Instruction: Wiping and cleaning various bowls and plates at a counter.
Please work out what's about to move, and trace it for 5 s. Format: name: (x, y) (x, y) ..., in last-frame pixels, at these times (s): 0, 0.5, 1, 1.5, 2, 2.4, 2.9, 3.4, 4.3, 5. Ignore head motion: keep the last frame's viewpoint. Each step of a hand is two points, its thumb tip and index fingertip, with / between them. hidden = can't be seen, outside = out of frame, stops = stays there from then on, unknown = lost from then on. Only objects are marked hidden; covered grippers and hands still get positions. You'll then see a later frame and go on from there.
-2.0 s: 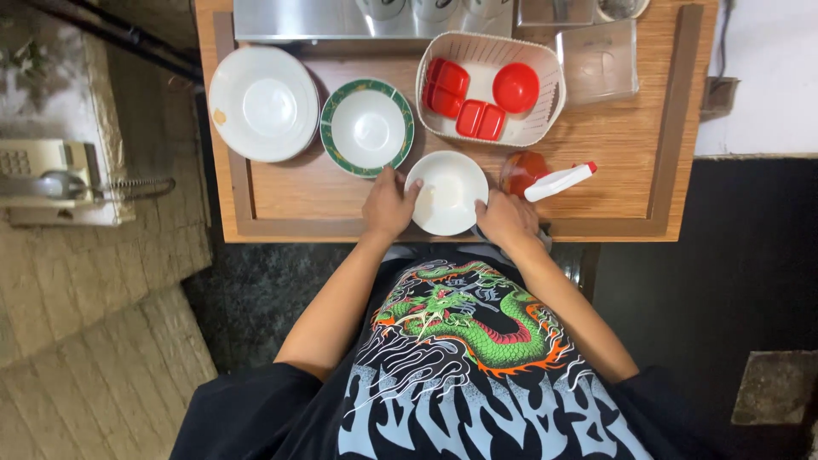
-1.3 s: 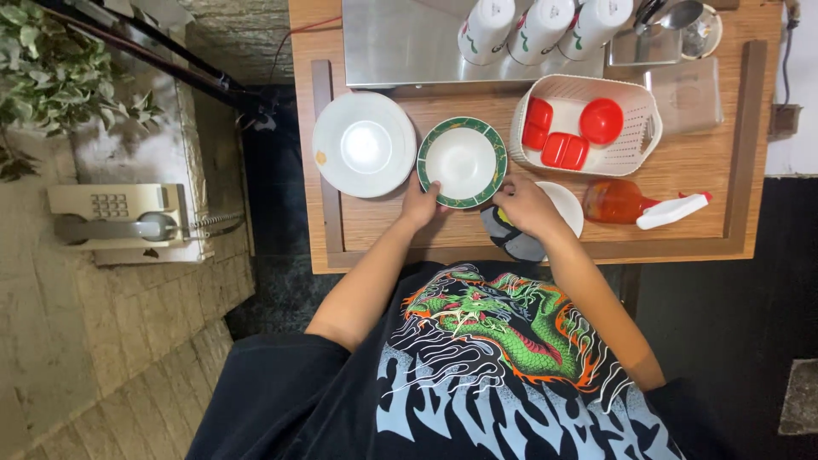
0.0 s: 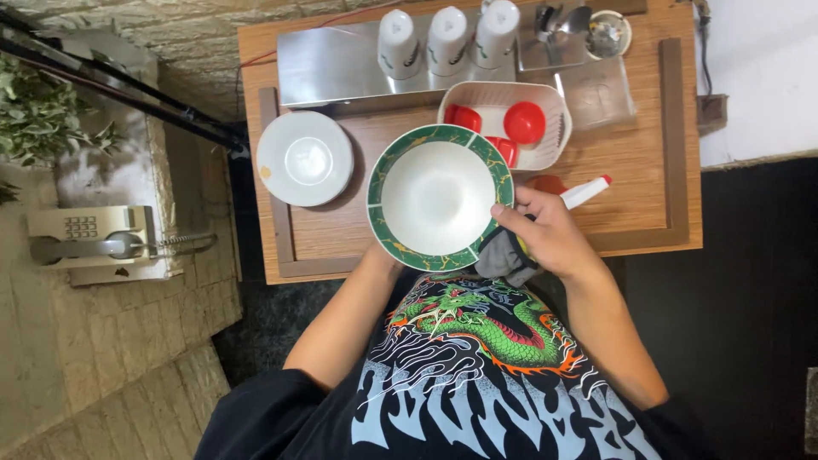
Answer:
white bowl with green patterned rim: (440, 198) (443, 249) (463, 266) (454, 244) (456, 237) (452, 230) (446, 233) (444, 233) (412, 227) (391, 227)
gray and yellow cleaning cloth: (507, 256) (537, 186) (475, 198) (461, 177) (450, 173) (442, 164) (440, 167) (445, 164) (417, 161) (408, 155)
orange spray bottle with white trigger head: (562, 192) (562, 192) (562, 192) (562, 192) (558, 200) (539, 278) (535, 283) (544, 291) (548, 188) (558, 191)
left hand: (391, 176)/(448, 176) (393, 229)/(440, 216) (395, 278)/(438, 261) (440, 222)/(476, 210) (433, 208)/(460, 190) (410, 215)/(438, 193) (426, 220)/(439, 196) (437, 216)/(447, 194) (399, 220)/(411, 203) (369, 199)/(391, 183)
right hand: (495, 210)/(484, 201) (586, 156)/(553, 154) (514, 198)/(478, 190) (546, 209)/(602, 180) (545, 187)/(587, 154) (490, 261)/(479, 247) (487, 266)/(486, 258) (492, 278)/(484, 271) (525, 188)/(558, 152) (550, 207)/(590, 165)

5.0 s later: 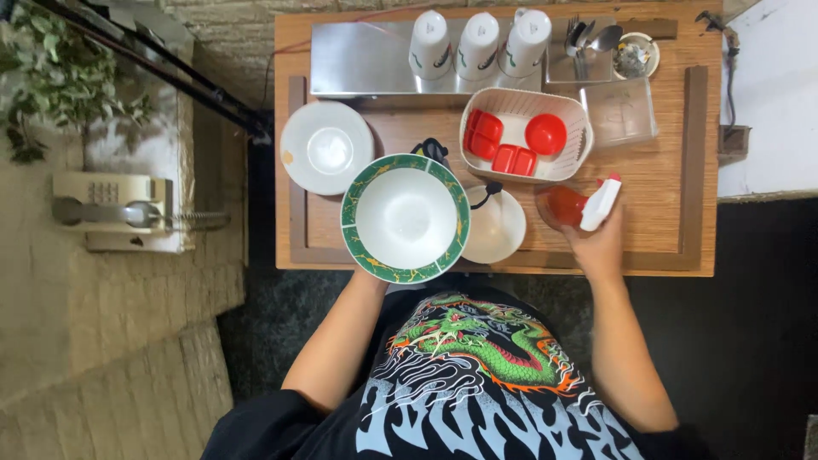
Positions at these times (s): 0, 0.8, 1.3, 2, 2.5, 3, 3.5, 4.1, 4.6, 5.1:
white bowl with green patterned rim: (405, 218) (366, 202) (351, 169) (345, 168) (348, 164) (345, 163) (347, 171) (345, 159) (356, 162) (338, 156)
gray and yellow cleaning cloth: (432, 151) (411, 152) (339, 140) (322, 177) (332, 161) (305, 171) (332, 137) (307, 192) (337, 153) (402, 142)
orange spray bottle with white trigger head: (578, 207) (505, 179) stops
left hand: (388, 189)/(411, 176) (336, 151)/(368, 147) (313, 148)/(354, 137) (294, 149)/(338, 131) (298, 148)/(345, 130) (291, 149)/(337, 131) (299, 157)/(349, 137) (288, 141)/(339, 126) (311, 148)/(355, 134) (320, 147)/(351, 130)
right hand: (567, 223)/(614, 186) (415, 171)/(430, 146) (326, 186)/(329, 132) (324, 222)/(306, 193) (339, 195)/(321, 164) (318, 213)/(295, 184) (340, 179)/(315, 152) (321, 216)/(297, 184) (348, 182)/(328, 157) (416, 139)/(417, 95)

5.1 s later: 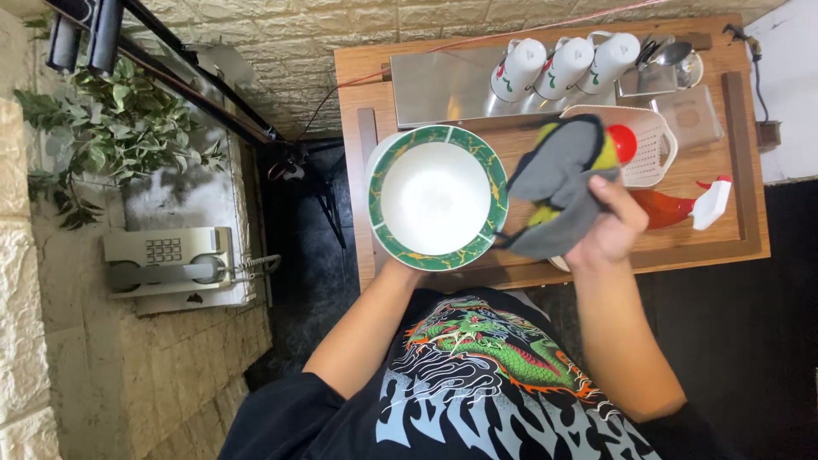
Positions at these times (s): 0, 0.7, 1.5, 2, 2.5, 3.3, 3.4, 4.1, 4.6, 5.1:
white bowl with green patterned rim: (437, 198) (475, 187) (384, 226) (431, 239) (429, 218) (427, 231) (437, 229) (462, 213) (461, 189) (484, 195)
gray and yellow cleaning cloth: (560, 187) (541, 215) (445, 230) (438, 223) (481, 211) (461, 218) (470, 213) (600, 184) (443, 226) (461, 207)
left hand: (422, 191)/(445, 171) (383, 168)/(418, 152) (387, 192)/(410, 159) (437, 205)/(449, 176) (423, 180)/(462, 164) (449, 217)/(448, 190) (436, 208)/(445, 187) (418, 203)/(445, 197) (410, 193)/(424, 161) (420, 208)/(430, 170)
right hand: (590, 185)/(569, 140) (519, 216)/(544, 176) (441, 251)/(432, 221) (424, 231)/(407, 208) (474, 233)/(467, 210) (465, 224)/(455, 202) (471, 208)/(458, 188) (654, 175)/(619, 149) (443, 242)/(429, 211) (454, 236)/(436, 196)

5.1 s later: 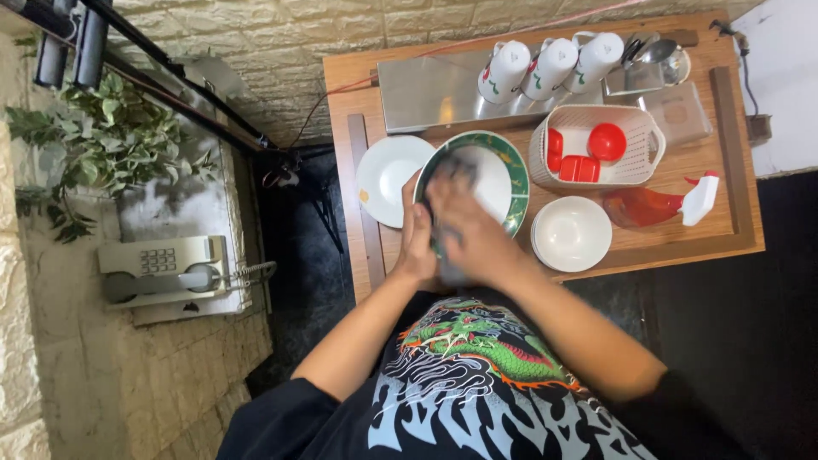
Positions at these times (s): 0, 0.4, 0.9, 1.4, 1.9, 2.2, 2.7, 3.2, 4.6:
white bowl with green patterned rim: (473, 192) (474, 186) (490, 192) (509, 220) (513, 242) (534, 251) (482, 231) (438, 233) (442, 238)
gray and yellow cleaning cloth: (450, 204) (453, 244) (493, 232) (531, 211) (538, 236) (518, 255) (509, 236) (448, 261) (457, 248)
left hand: (408, 206)/(419, 169) (417, 206)/(422, 168) (444, 199)/(443, 168) (461, 221)/(464, 191) (472, 262)/(464, 228) (497, 271)/(480, 235) (424, 249)/(426, 215) (395, 243)/(395, 212) (391, 242)/(397, 212)
right hand: (445, 233)/(424, 194) (456, 250)/(430, 212) (493, 228)/(477, 203) (532, 227)/(535, 166) (563, 270)/(547, 191) (525, 276)/(513, 208) (527, 243)/(527, 175) (475, 294)/(442, 208) (467, 214)/(472, 167)

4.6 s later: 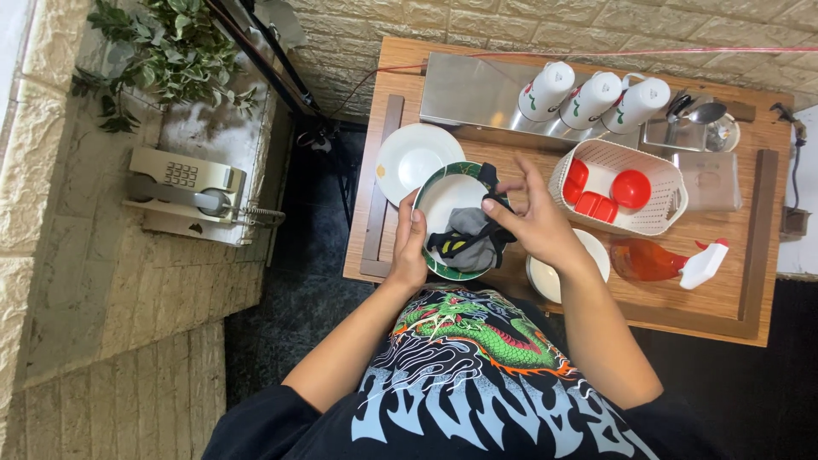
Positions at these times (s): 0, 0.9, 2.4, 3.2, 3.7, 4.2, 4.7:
white bowl with green patterned rim: (460, 221) (459, 214) (470, 219) (465, 195) (484, 209) (488, 211) (492, 203)
gray and yellow cleaning cloth: (470, 236) (448, 237) (449, 233) (450, 211) (471, 200) (480, 188) (493, 177)
left hand: (413, 209)/(425, 189) (411, 212)/(419, 186) (420, 213)/(431, 190) (432, 216)/(428, 176) (438, 217)/(437, 180) (427, 208)/(441, 182) (441, 217)/(440, 177)
right hand: (489, 205)/(506, 167) (437, 241)/(453, 200) (459, 258)/(432, 218) (451, 226)/(461, 195) (466, 208)/(485, 179) (473, 209)/(462, 189) (475, 199)/(485, 169)

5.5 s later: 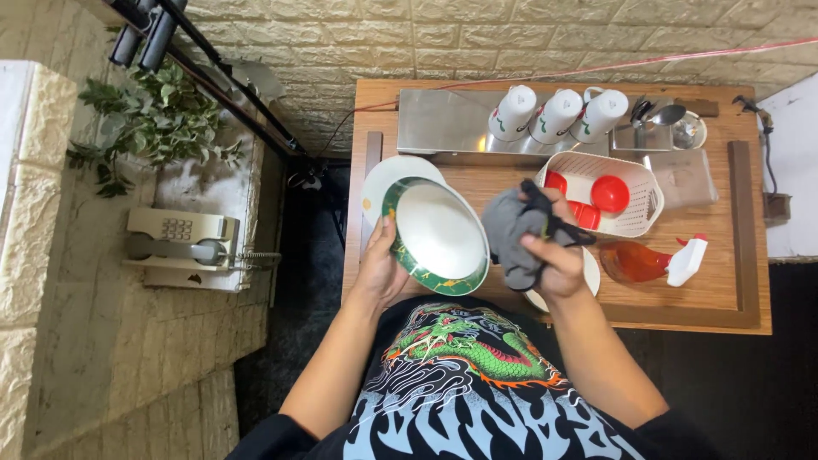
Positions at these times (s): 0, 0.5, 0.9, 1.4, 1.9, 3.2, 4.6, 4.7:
white bowl with green patterned rim: (436, 236) (446, 277) (375, 242) (398, 252) (363, 224) (395, 250) (413, 238) (411, 237)
gray and yellow cleaning cloth: (524, 234) (463, 210) (454, 238) (445, 206) (435, 256) (466, 230) (454, 244) (454, 233)
left hand: (386, 216)/(406, 199) (428, 223)/(431, 225) (384, 209)/(397, 183) (443, 227)/(433, 186) (424, 225)/(416, 193) (446, 254)/(446, 215) (429, 231)/(445, 216) (440, 236)/(444, 211)
right hand: (534, 239)/(533, 192) (455, 213)/(452, 192) (446, 234)/(441, 209) (439, 220)/(431, 194) (432, 266)/(427, 238) (461, 238)/(451, 207) (445, 255)/(443, 225) (448, 248)/(443, 217)

